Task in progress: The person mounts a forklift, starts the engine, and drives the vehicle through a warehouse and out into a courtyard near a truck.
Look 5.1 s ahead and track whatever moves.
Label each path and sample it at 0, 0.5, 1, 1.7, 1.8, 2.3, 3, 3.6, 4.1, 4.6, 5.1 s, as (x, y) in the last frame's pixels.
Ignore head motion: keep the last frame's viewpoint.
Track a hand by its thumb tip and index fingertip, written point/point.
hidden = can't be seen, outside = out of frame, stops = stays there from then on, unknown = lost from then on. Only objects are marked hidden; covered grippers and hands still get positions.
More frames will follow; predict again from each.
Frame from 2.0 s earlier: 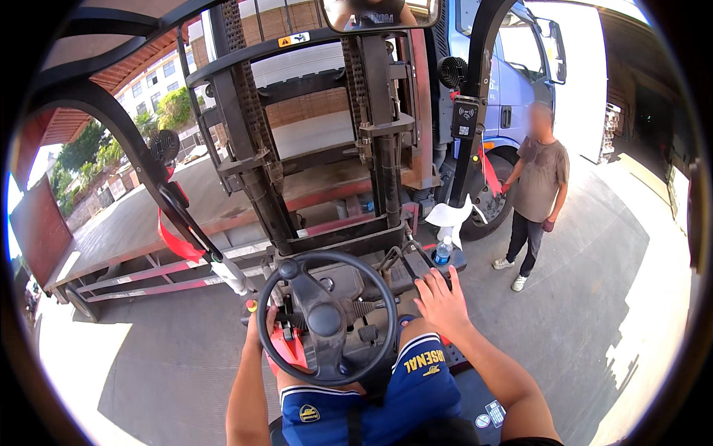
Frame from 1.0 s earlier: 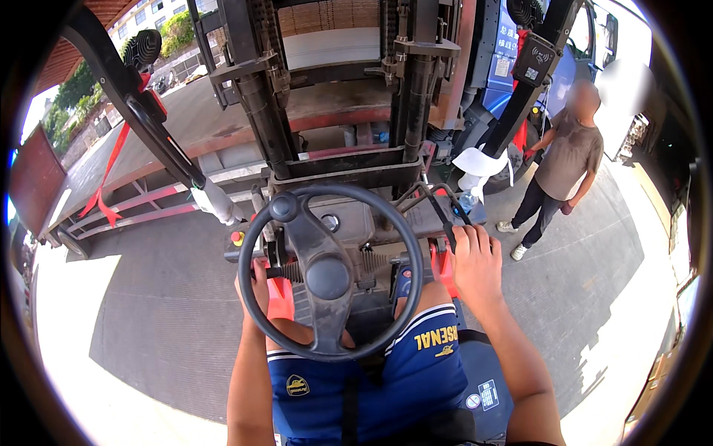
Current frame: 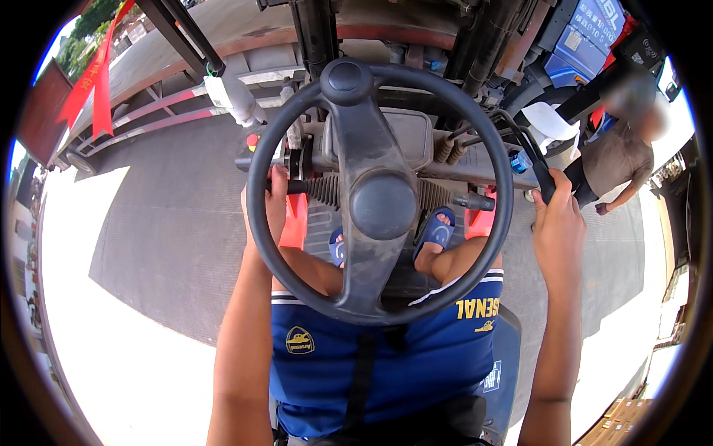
black hydraulic control lever: (545, 182) (547, 183) (547, 186) (543, 216) (543, 216) (543, 216) (543, 216) (543, 216) (543, 216) (545, 204) (549, 192)
black hydraulic control lever: hidden hidden hidden (566, 221) (566, 221) (566, 221) (566, 221) (566, 221) (564, 207) (562, 198) hidden
direction lever with ribbed rubber boot: (297, 186) (300, 186) (303, 186) (305, 201) (309, 200) (296, 203) (296, 202) (296, 201) (299, 186) stops
left hand: (278, 167)/(281, 174) (282, 167)/(283, 174) (290, 174)/(282, 177) (292, 193)/(289, 195) (288, 192)/(286, 194) (274, 188)/(281, 205) (275, 186)/(280, 207) (275, 185)/(280, 205) (278, 165)/(280, 173) (277, 168)/(280, 173) (284, 170)/(284, 172)
right hand: (539, 191)/(554, 172) (543, 192)/(556, 169) (545, 194)/(558, 171) (372, 163)/(361, 109) (336, 120)/(327, 89) (375, 85)/(364, 67) (322, 94)/(314, 79) (337, 91)/(332, 51) (539, 234)/(560, 202) (532, 217)/(557, 193) (542, 201)/(562, 180)

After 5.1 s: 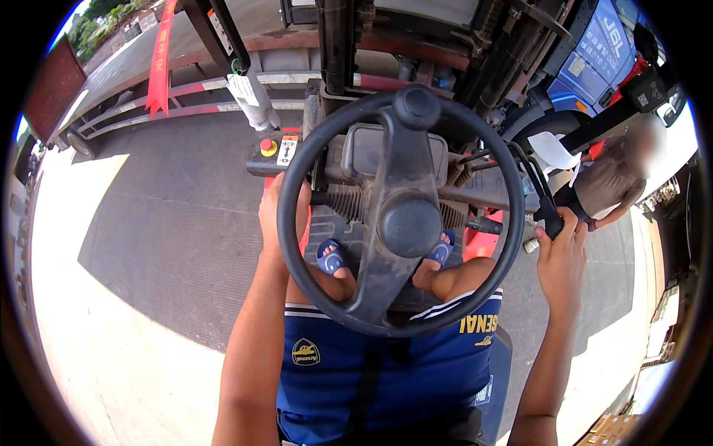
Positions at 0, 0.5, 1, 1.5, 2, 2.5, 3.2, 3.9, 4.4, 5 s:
black hydraulic control lever: (551, 222) (551, 219) (551, 218) (551, 220) (545, 239) (551, 238) (542, 241) (541, 242) (544, 234) (537, 227)
direction lever with ribbed rubber boot: (319, 197) (318, 199) (316, 198) (316, 198) (319, 198) (331, 196) (318, 197) (308, 198) (303, 197) (288, 194)
left hand: (302, 181)/(299, 182) (297, 175)/(298, 180) (297, 175)/(298, 179) (296, 175)/(298, 184) (305, 180)/(300, 185) (313, 179)/(304, 179) (302, 180)/(299, 182) (290, 176)/(293, 183) (287, 171)/(289, 186) (276, 167)/(272, 188)
right hand: (543, 228)/(563, 210) (542, 227)/(562, 208) (542, 225)/(562, 208) (542, 227)/(562, 209) (538, 245)/(554, 221) (560, 206)/(563, 188) (549, 209)/(549, 196) (542, 206)/(545, 195) (530, 233)/(540, 215) (523, 235)/(543, 213)

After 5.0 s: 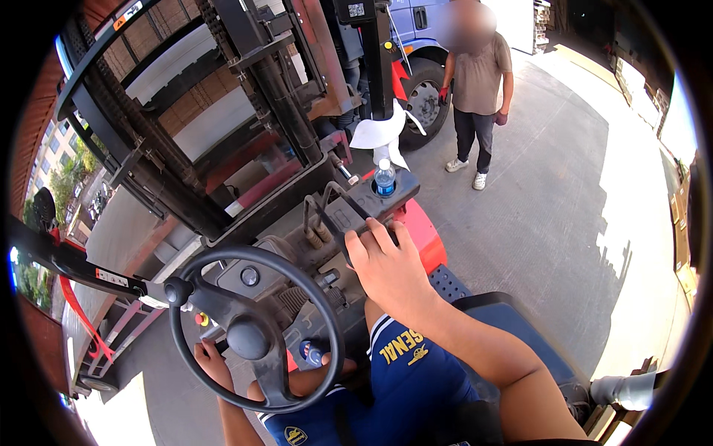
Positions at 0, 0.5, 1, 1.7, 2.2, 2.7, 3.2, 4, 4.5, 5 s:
black steering wheel: (254, 332) (254, 332) (254, 332) (254, 332) (254, 332) (262, 328) (269, 324) stops
black hydraulic control lever: (349, 252) (348, 247) (354, 246) (351, 235) (353, 258) (360, 263) stops
direction lever with ribbed rubber boot: (221, 347) (226, 343) (230, 341) (232, 339) (232, 340) (240, 345) (243, 344) (238, 349) (242, 345) (245, 342)
left hand: (202, 336)/(213, 348) (205, 337)/(215, 346) (209, 335)/(216, 345) (213, 334)/(221, 342) (214, 336)/(220, 338) (221, 347)/(230, 352) (224, 345)/(231, 349) (223, 350)/(232, 356) (222, 351)/(230, 354) (224, 346)/(226, 344)
right hand: (358, 259)/(352, 230) (357, 258)/(351, 229) (350, 254)/(353, 221) (353, 250)/(356, 218) (339, 302)/(334, 264) (302, 425)/(283, 412) (299, 415)/(278, 404) (248, 407)/(226, 392) (244, 410)/(226, 395) (221, 274)/(204, 248)

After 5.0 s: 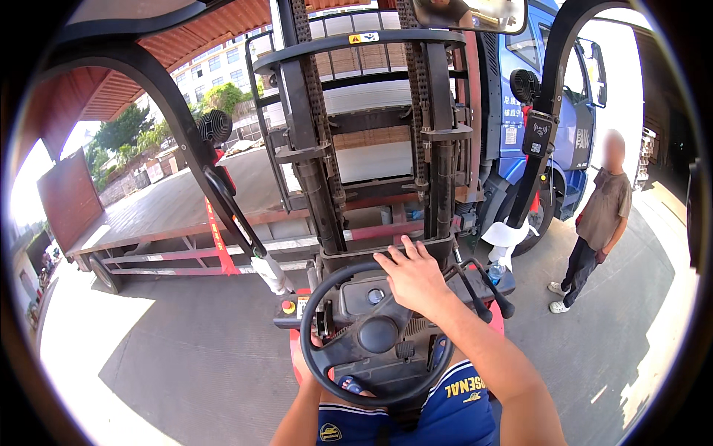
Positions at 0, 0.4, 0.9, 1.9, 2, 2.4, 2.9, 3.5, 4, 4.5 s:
right hand: (381, 281)/(377, 258) (358, 404)/(343, 394) (421, 313)/(407, 299) (370, 399)/(363, 384) (333, 403)/(327, 390) (294, 292)/(294, 286) (393, 273)/(391, 264) (394, 274)/(393, 261) (398, 275)/(392, 261) (326, 275)/(327, 270)

